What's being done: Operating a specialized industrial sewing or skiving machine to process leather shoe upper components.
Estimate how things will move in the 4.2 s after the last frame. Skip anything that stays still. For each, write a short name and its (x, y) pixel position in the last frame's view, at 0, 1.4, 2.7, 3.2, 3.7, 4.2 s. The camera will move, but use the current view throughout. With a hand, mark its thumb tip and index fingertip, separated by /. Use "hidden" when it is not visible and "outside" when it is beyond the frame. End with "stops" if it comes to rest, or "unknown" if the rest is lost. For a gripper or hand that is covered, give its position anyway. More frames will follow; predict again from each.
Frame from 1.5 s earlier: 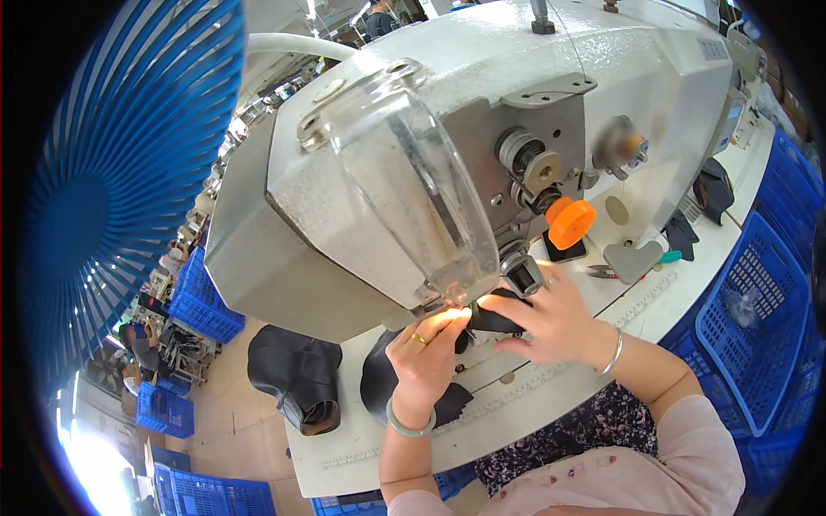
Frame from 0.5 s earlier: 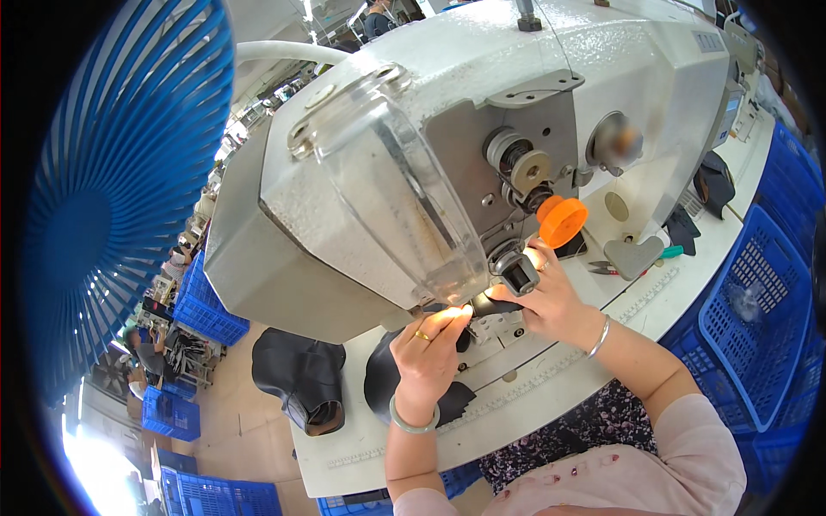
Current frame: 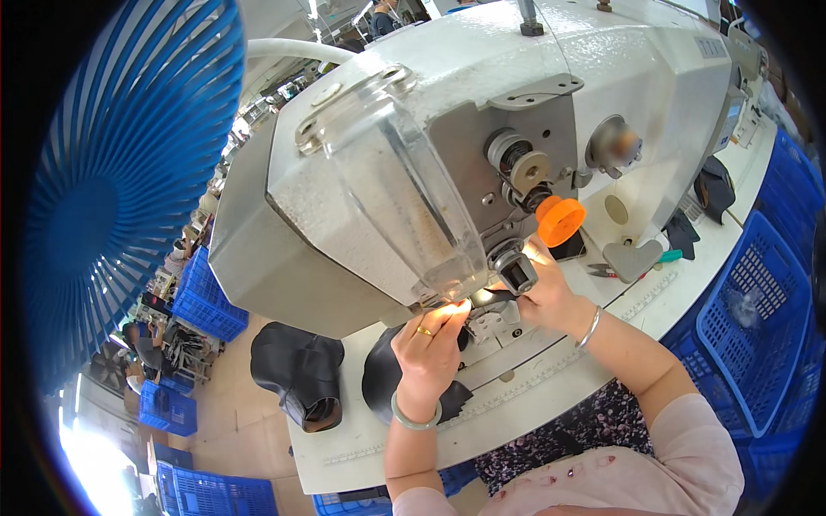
black leather shoe upper with toe piece: (489, 301) (513, 301) (518, 409) (508, 404) (399, 419) (291, 374)
left hand: (453, 319)/(465, 307) (442, 329)/(452, 315) (512, 421)/(486, 391) (499, 412)/(468, 401) (372, 432)/(353, 415) (267, 376)/(262, 380)
right hand: (512, 289)/(496, 288) (506, 300)/(517, 254) (557, 411)/(536, 390) (551, 413)/(529, 389) (535, 418)/(513, 395) (565, 390)/(555, 385)

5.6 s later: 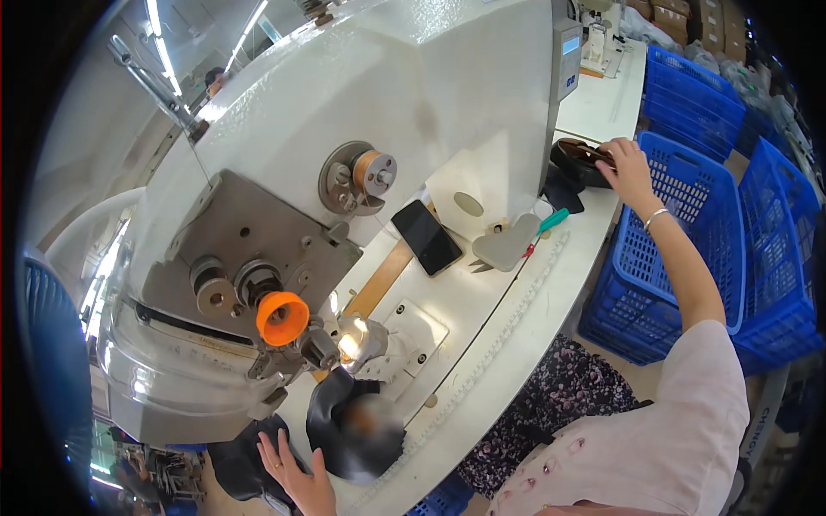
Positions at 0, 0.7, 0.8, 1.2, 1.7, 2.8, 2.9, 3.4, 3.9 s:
black leather quarter piece with eyelets: (585, 160) (584, 222) (511, 348) (449, 409) (322, 415) (307, 396) (308, 396) (314, 391) (321, 389)
U-shaped black leather vamp piece: (336, 432) (336, 432) (336, 432) (344, 427) (339, 435) (382, 438) (385, 437) stops
left hand: (312, 460)/(276, 437) (339, 438)/(315, 419) (346, 418)/(322, 397) (352, 395)/(326, 379) (337, 404)/(315, 386) (375, 403)/(355, 376) stops
right hand: (599, 167)/(603, 151) (612, 239)/(613, 232) (575, 308)/(577, 308) (507, 352)/(476, 321) (436, 344)/(412, 362) (411, 347)/(390, 360) (411, 347)/(389, 361) (407, 343)/(391, 359) (404, 337)/(387, 354)

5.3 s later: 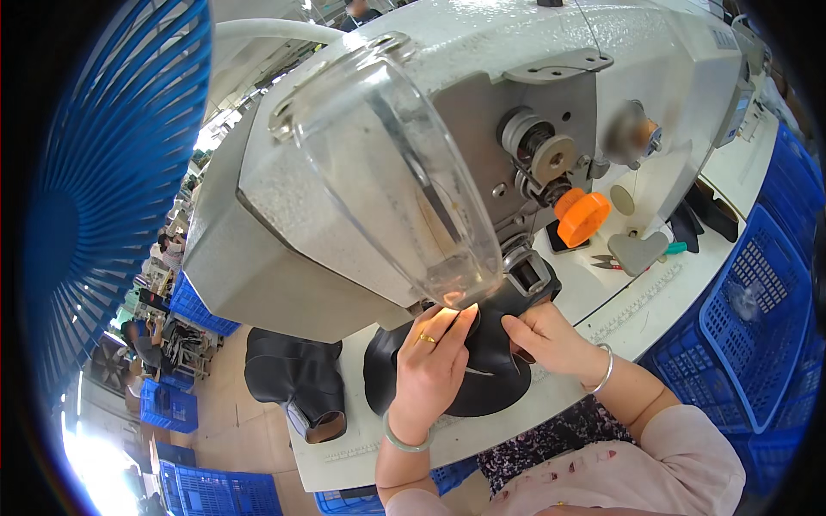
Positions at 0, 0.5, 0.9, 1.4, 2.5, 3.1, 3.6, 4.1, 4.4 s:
black leather quarter piece with eyelets: (507, 322) (500, 322) (494, 321) (494, 321) (493, 313) (494, 310) (496, 316) (503, 312) (503, 307)
U-shaped black leather vamp piece: (472, 393) (472, 382) (463, 393) (470, 387) (472, 377) (485, 381) (491, 379) (506, 379) (515, 372)
left hand: (453, 340)/(470, 309) (450, 334)/(466, 306) (448, 332)/(463, 309) (453, 335)/(468, 309) (451, 330)/(464, 306) (461, 333)/(469, 304) (465, 330)/(467, 304) (480, 326)/(467, 305) (468, 329)/(459, 308)
right hand: (500, 319)/(521, 356) (496, 309)/(521, 344) (494, 306)/(514, 336) (495, 299)/(513, 333) (493, 290)/(523, 282) (493, 286)/(516, 266) (490, 295)/(507, 255) (495, 290)/(500, 248) (498, 280)/(506, 254)

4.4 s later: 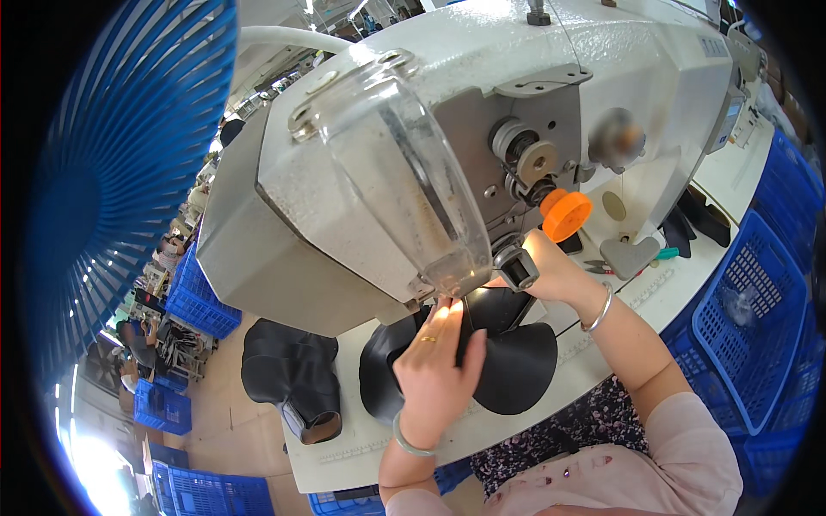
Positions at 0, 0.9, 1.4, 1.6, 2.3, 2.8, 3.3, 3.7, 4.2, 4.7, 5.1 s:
black leather quarter piece with eyelets: (497, 310) (511, 317) (514, 313) (515, 319) (509, 316) (511, 314) (513, 305) (513, 300) (521, 292) (515, 292) (512, 293)
U-shaped black leather vamp piece: (508, 373) (504, 389) (502, 379) (517, 397) (507, 367) (511, 373) (514, 361) (517, 356) (520, 347) (515, 345) (522, 350)
left hand: (462, 331)/(454, 310) (484, 347)/(492, 326) (458, 388)/(485, 357) (489, 384)/(501, 358) (449, 371)/(446, 357) (471, 354)/(466, 316) (464, 347)/(468, 312) (459, 345)/(466, 310) (463, 345)/(470, 316) (461, 353)/(471, 321) (459, 354)/(474, 320)
right hand: (492, 283)/(500, 258) (518, 301)/(512, 274) (508, 299)/(515, 278) (504, 294)/(509, 278) (502, 286)/(504, 282) (503, 289)/(509, 282) (504, 277)/(508, 270) (509, 272)/(520, 267) (494, 259)/(501, 253) (502, 264)/(505, 264) (507, 263)/(497, 258)

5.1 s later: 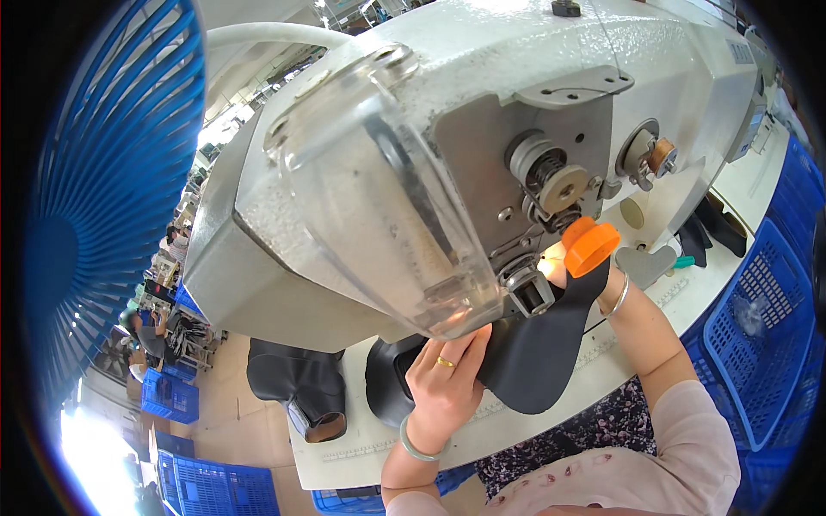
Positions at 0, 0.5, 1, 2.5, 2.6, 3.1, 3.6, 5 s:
black leather quarter piece with eyelets: (523, 301) (520, 300) (528, 317) (523, 308) (522, 309) (519, 320) (520, 324) (510, 324)
U-shaped black leather vamp piece: (530, 360) (520, 352) (503, 333) (497, 361) (505, 363) (504, 361) (502, 366) (482, 365)
left hand: (466, 360)/(483, 328) (466, 353)/(475, 320) (473, 350)/(469, 321) (468, 398)/(474, 331) (500, 409)/(497, 328) (475, 363)/(478, 324) (467, 366)/(489, 327) (460, 359)/(477, 322)
right hand: (520, 270)/(509, 264) (515, 267)/(502, 253) (511, 264)/(509, 261) (520, 275)/(529, 277) (520, 276)/(531, 278) (515, 277)/(526, 281) (526, 285)/(523, 281) (523, 287)/(517, 273)

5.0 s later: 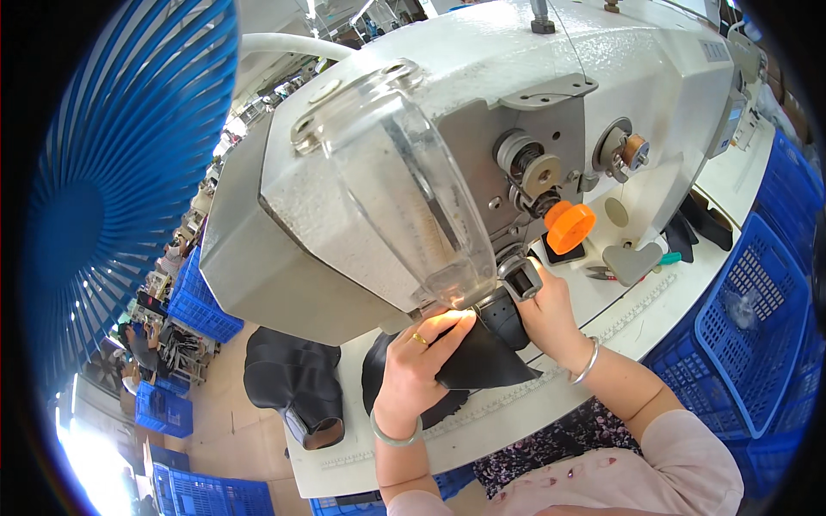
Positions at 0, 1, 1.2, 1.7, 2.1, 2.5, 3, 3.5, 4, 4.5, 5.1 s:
black leather quarter piece with eyelets: (505, 321) (506, 322) (503, 317) (508, 315) (507, 316) (506, 316) (507, 314) (506, 309) (520, 310) (521, 306) (511, 299)
U-shaped black leather vamp piece: (479, 360) (487, 361) (484, 355) (484, 351) (485, 352) (483, 350) (486, 349) (483, 340) (492, 334) (499, 335) (496, 327)
right hand: (515, 284)/(510, 271) (514, 283)/(511, 270) (510, 279)/(507, 266) (501, 264)/(514, 276) (498, 265)/(513, 274) (498, 264)/(512, 267) (499, 262)/(508, 256) (499, 258)/(507, 258) (499, 271)/(514, 263) stops

